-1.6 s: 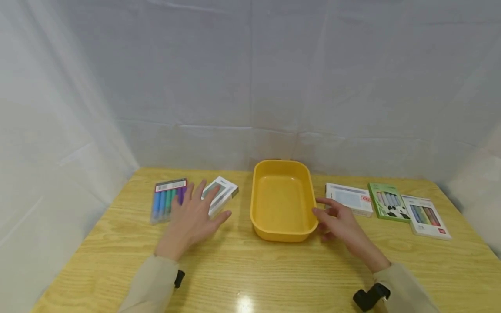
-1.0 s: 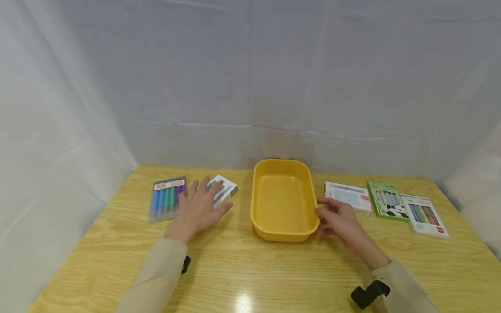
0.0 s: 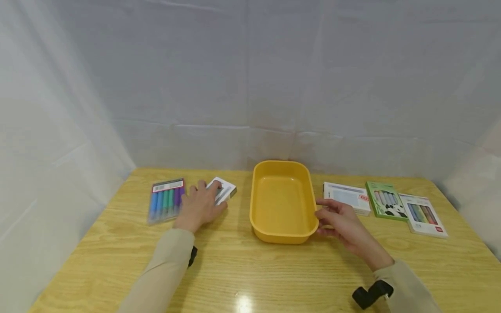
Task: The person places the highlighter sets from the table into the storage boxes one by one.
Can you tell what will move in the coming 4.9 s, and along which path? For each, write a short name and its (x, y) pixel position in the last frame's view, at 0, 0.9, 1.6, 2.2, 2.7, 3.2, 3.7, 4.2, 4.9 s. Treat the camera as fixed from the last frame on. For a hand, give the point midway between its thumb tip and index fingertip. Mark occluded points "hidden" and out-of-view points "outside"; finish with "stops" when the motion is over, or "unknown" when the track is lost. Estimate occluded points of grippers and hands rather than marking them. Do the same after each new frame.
white highlighter box with gray-green panel: (216, 195) (217, 197) (215, 195) (220, 187) (241, 183) (256, 186) (271, 192) (282, 200) (287, 207)
left hand: (218, 192) (220, 195) (218, 194) (221, 187) (240, 188) (255, 192) (271, 198) (280, 206) (286, 212)

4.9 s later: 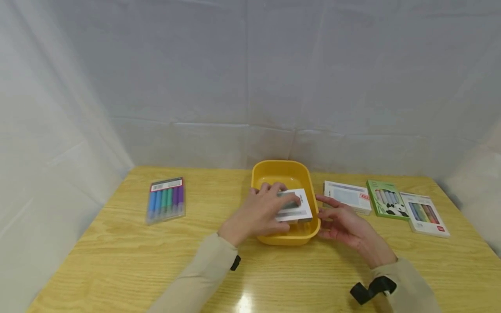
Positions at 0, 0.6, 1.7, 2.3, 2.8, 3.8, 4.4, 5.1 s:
left hand: (286, 212) (285, 215) (287, 220) (280, 201) (262, 188) (221, 179) (202, 180) (184, 185)

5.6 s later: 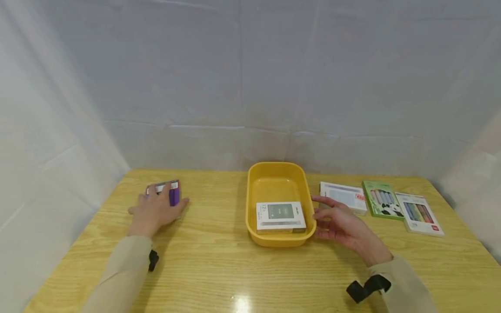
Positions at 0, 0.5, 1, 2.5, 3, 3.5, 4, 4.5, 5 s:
clear pack of blue, green and purple highlighters: (162, 202) (163, 203) (164, 203) (176, 182) (186, 180) (201, 176) (220, 176) (243, 177) (265, 175)
left hand: (175, 190) (172, 191) (173, 192) (183, 181) (192, 178) (207, 177) (225, 178) (247, 182) (266, 181)

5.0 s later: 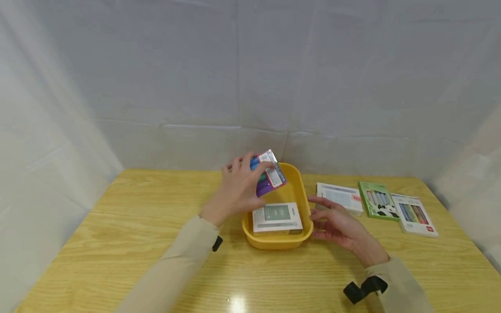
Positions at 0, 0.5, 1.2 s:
clear pack of blue, green and purple highlighters: (262, 176) (272, 175) (275, 180)
left hand: (263, 182) (273, 182) (277, 186)

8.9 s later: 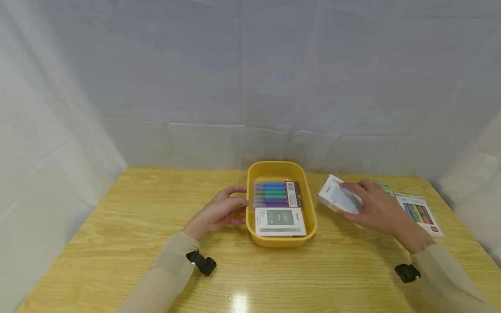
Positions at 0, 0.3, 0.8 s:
white highlighter box with pale blue panel: (344, 199) (339, 197) (326, 194)
right hand: (331, 199) (327, 199) (314, 198)

